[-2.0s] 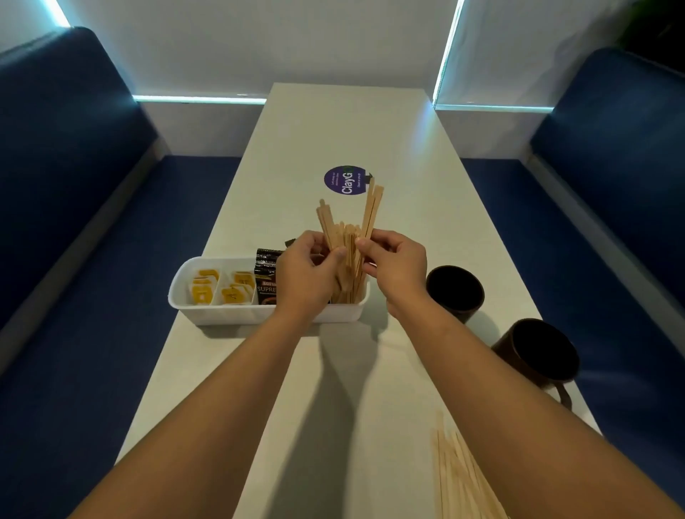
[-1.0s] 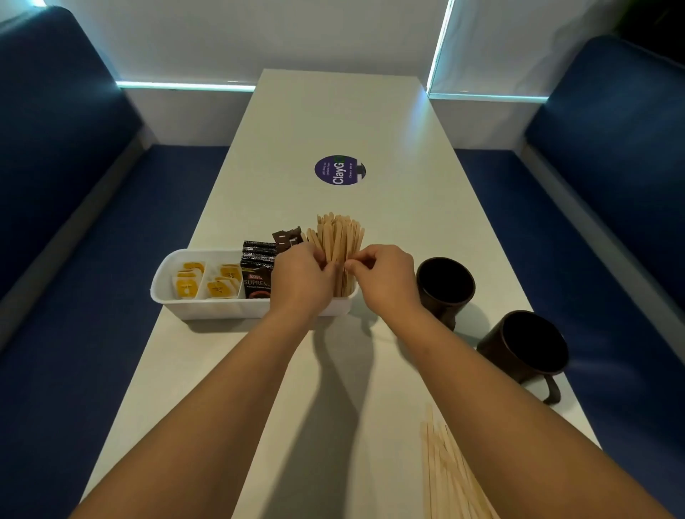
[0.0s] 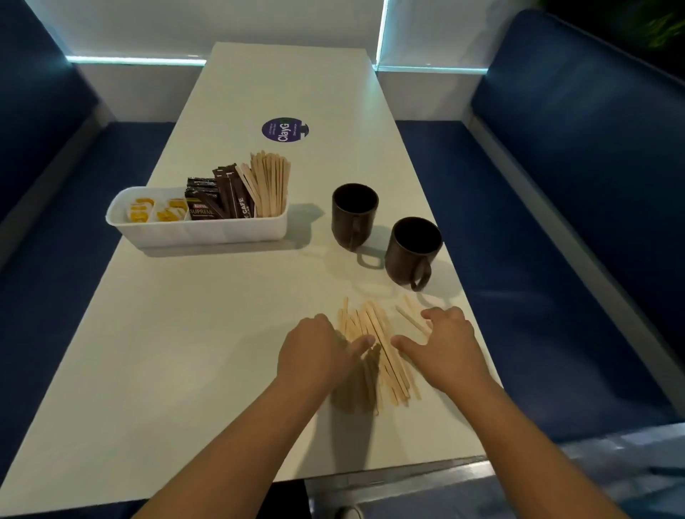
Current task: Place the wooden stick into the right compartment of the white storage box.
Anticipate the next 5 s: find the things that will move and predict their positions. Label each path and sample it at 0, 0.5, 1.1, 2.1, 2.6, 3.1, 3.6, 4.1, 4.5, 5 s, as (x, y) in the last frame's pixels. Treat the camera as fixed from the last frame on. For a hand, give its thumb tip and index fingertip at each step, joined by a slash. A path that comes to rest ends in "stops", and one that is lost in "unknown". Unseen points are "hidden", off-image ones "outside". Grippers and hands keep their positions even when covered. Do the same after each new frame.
bunch of wooden sticks: (362, 353) (357, 356) (354, 351) (341, 353) (335, 346) (314, 298) (243, 142) (259, 176) (255, 186) (255, 190)
bunch of wooden sticks: (394, 348) (396, 346) (395, 344) (389, 343) (390, 337) (366, 292) (289, 151) (287, 159) (271, 172) (269, 184)
left hand: (372, 332)/(327, 333) (363, 349)/(346, 356) (352, 344)/(344, 356) (350, 349)/(336, 351) (342, 338)/(334, 344) (316, 286)/(313, 282) (247, 131)/(242, 124) (263, 171)/(259, 160) (258, 181)/(256, 176) (264, 197)/(263, 186)
right hand: (391, 335)/(423, 308) (394, 350)/(404, 336) (394, 345)/(399, 346) (388, 348)/(394, 346) (392, 342)/(391, 340) (367, 297)/(365, 286) (285, 155)/(286, 150) (284, 170)/(284, 161) (269, 182)/(274, 173) (265, 197)/(269, 187)

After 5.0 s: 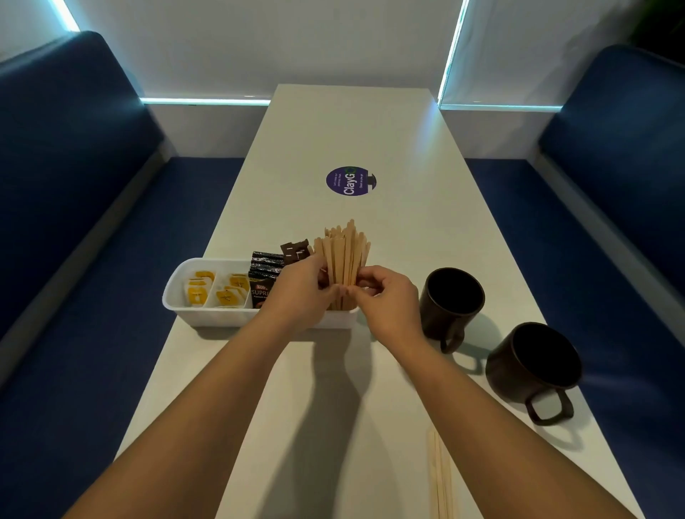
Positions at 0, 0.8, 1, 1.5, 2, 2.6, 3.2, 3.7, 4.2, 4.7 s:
bunch of wooden sticks: (350, 266) (362, 274) hidden hidden hidden hidden hidden hidden hidden hidden
thin bunch of wooden sticks: (441, 478) (441, 478) (441, 478) (426, 469) (415, 474) (409, 464) (434, 443) (442, 439) (420, 428) (423, 416)
thin bunch of wooden sticks: (479, 468) (479, 468) (479, 468) (471, 452) (471, 457) (478, 453) (445, 412) (435, 418) (413, 410) (416, 399)
left hand: (344, 283)/(343, 268) (349, 271)/(333, 284) (397, 348)/(374, 364) (443, 493)/(427, 510) (441, 495)/(431, 497) (422, 492)/(414, 518) (460, 480)/(465, 480) (464, 469)/(485, 465) (446, 456)/(463, 451) (444, 440)/(462, 429)
right hand: (345, 282)/(349, 268) (369, 285)/(371, 288) (419, 365)/(416, 362) (505, 507)/(509, 508) (532, 518)/outside (526, 515)/outside (484, 478)/(478, 461) (480, 466)/(464, 440) (471, 445)/(444, 443) (432, 360)/(405, 353)

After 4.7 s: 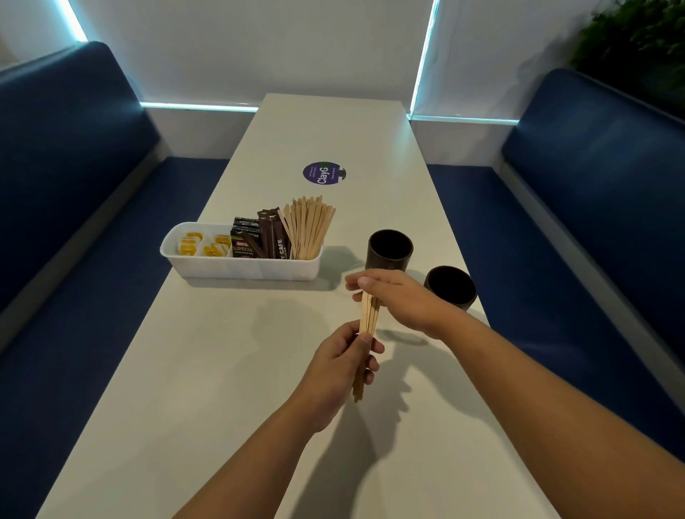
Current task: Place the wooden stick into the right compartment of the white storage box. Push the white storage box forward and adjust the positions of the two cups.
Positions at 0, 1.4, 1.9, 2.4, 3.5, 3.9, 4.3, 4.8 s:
white storage box: (243, 258) (243, 258) (243, 258) (243, 258) (255, 251) (272, 217) (277, 195) (280, 195)
thin bunch of wooden sticks: (365, 340) (317, 217) (318, 230) (318, 229) hidden hidden hidden hidden
thin bunch of wooden sticks: (367, 340) (311, 209) (312, 223) (312, 223) hidden hidden hidden hidden
left hand: (367, 335)/(381, 329) (281, 253)/(283, 249) (292, 257)/(293, 253) (293, 257)/(294, 250) (232, 262)/(187, 234) (251, 223)/(212, 202) (258, 199)/(223, 180) (261, 198)/(229, 181)
right hand: (360, 278)/(345, 280) (304, 178)/(313, 199) (304, 221)/(320, 233) (302, 231)/(319, 213) (277, 264)/(319, 243) (297, 227)/(328, 208) (297, 200)/(327, 190) (301, 207)/(333, 190)

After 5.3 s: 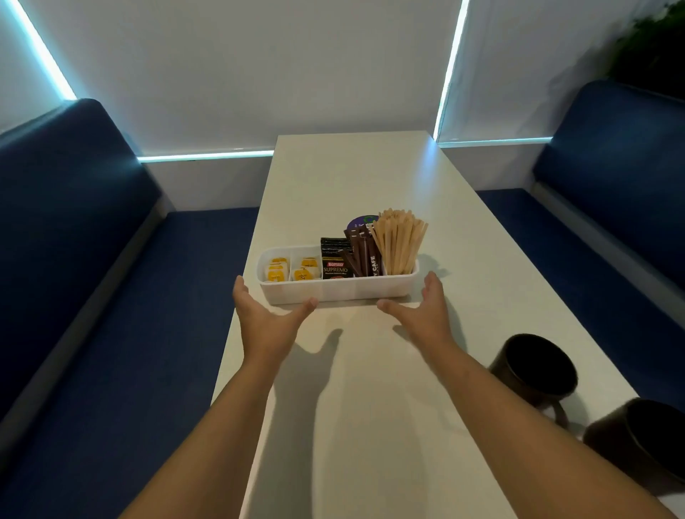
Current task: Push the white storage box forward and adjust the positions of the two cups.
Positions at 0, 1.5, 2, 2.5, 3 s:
dark brown mug: (533, 376) (523, 359) (466, 261) (448, 261) (445, 261)
dark brown mug: (642, 445) (587, 376) (511, 262) (485, 267) (485, 266)
left hand: (314, 298)/(244, 272) (548, 373)/(549, 382) (495, 262)/(505, 287) (479, 259)/(486, 280) (481, 260)/(478, 273)
right hand: (378, 302)/(426, 272) (670, 405)/(647, 429) (564, 254)/(556, 277) (526, 261)/(518, 279) (525, 262)/(522, 283)

